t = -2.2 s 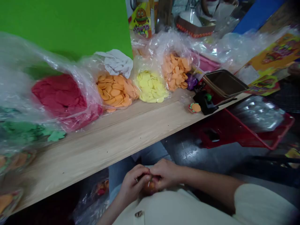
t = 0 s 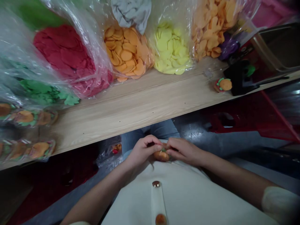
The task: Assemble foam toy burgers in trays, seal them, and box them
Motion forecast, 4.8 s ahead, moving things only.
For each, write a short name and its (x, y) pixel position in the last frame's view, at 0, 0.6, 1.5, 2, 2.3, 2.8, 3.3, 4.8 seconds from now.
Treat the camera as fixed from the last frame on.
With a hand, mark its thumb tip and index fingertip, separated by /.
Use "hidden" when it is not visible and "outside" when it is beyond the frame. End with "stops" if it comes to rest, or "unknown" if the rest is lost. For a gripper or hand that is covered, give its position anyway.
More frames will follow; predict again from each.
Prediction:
foam toy burger in clear clamshell tray: (162, 154) (156, 124) (148, 138) (150, 143) (151, 145) (150, 146) (156, 155) (155, 155)
left hand: (162, 147)/(162, 147) (139, 120)/(145, 113) (142, 123)/(148, 121) (148, 139)/(150, 128) (149, 141)/(151, 130) (145, 136)/(147, 133) (153, 148)/(154, 143) (153, 147)/(154, 146)
right hand: (167, 153)/(171, 154) (167, 120)/(162, 128) (147, 124)/(141, 118) (152, 128)/(148, 129) (153, 130)/(149, 130) (154, 132)/(151, 133) (160, 149)/(163, 151) (159, 148)/(164, 151)

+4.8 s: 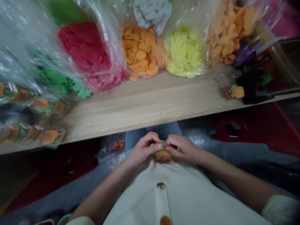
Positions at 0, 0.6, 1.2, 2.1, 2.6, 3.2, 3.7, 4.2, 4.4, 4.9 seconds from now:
foam toy burger in clear clamshell tray: (163, 154) (153, 120) (151, 116) (152, 116) (151, 116) (151, 116) (151, 122) (151, 146) (152, 149) (158, 156)
left hand: (162, 146)/(162, 145) (143, 117)/(151, 109) (137, 112)/(148, 106) (160, 120)/(146, 110) (148, 116)/(145, 108) (143, 116)/(146, 108) (145, 119)/(150, 110) (141, 138)/(146, 137) (144, 141)/(149, 139) (152, 147)/(154, 146)
right hand: (167, 148)/(171, 152) (150, 126)/(149, 109) (168, 96)/(160, 98) (168, 99)/(162, 98) (165, 102)/(160, 100) (149, 118)/(150, 107) (150, 128)/(149, 112) (159, 138)/(162, 143) (160, 144)/(164, 150) (159, 147)/(162, 150)

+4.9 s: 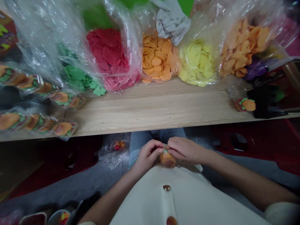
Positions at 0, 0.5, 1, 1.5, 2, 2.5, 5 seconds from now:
foam toy burger in clear clamshell tray: (167, 158) (167, 150) (163, 157) (166, 163) (167, 161) (169, 166) (187, 103)
left hand: (162, 149)/(163, 148) (160, 143)/(159, 139) (161, 147)/(163, 144) (164, 155)/(167, 152) (166, 156)/(166, 151) (170, 160)/(172, 161) (176, 96)/(180, 94)
right hand: (169, 150)/(171, 154) (170, 141)/(175, 147) (167, 149)/(173, 153) (168, 158)/(171, 159) (171, 157)/(174, 159) (173, 165)/(174, 166) (274, 108)/(268, 107)

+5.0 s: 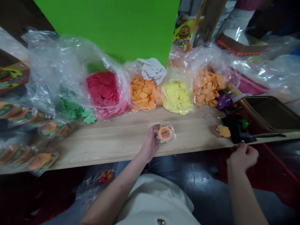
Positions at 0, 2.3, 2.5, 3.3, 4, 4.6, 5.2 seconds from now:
foam toy burger in clear clamshell tray: (165, 134) hidden (97, 144) stops
foam toy burger in clear clamshell tray: (223, 131) (223, 131) (206, 128) (164, 133) (167, 132) (165, 132) (155, 180)
right hand: (240, 135)/(236, 134) (215, 112)/(213, 107) (202, 110)/(200, 110) (172, 145)/(167, 135) (176, 142)/(175, 134) (177, 146)/(172, 137) (161, 166)/(165, 170)

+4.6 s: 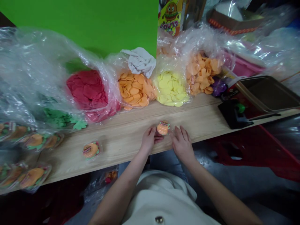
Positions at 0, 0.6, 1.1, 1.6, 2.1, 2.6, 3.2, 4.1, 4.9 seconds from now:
foam toy burger in clear clamshell tray: (163, 129) (156, 179) (151, 191) (147, 157) (148, 157) (145, 144) (151, 186) (145, 188) (140, 190)
left hand: (156, 128)/(158, 131) (153, 161)/(156, 163) (143, 177)/(144, 180) (135, 153)/(136, 153) (141, 158)/(144, 147) (140, 148)/(138, 137) (146, 174)/(149, 172) (142, 175)/(142, 177) (135, 178)/(137, 179)
right hand: (175, 142)/(170, 133) (160, 166)/(165, 169) (154, 180)/(160, 184) (156, 156)/(156, 161) (151, 145)/(154, 149) (155, 142)/(154, 148) (154, 175)/(157, 179) (148, 178)/(150, 181) (148, 188)/(150, 187)

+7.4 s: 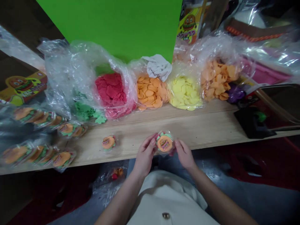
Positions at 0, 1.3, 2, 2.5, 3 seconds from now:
foam toy burger in clear clamshell tray: (165, 143) (170, 190) (181, 125) (182, 126) (176, 126)
left hand: (155, 142)/(157, 137) (172, 176)/(172, 179) (182, 125)/(180, 120) (183, 124)/(180, 121) (175, 121)/(176, 120)
right hand: (176, 140)/(174, 147) (175, 184)/(179, 187) (278, 129)/(279, 129) (279, 131)/(282, 135) (254, 138)/(247, 140)

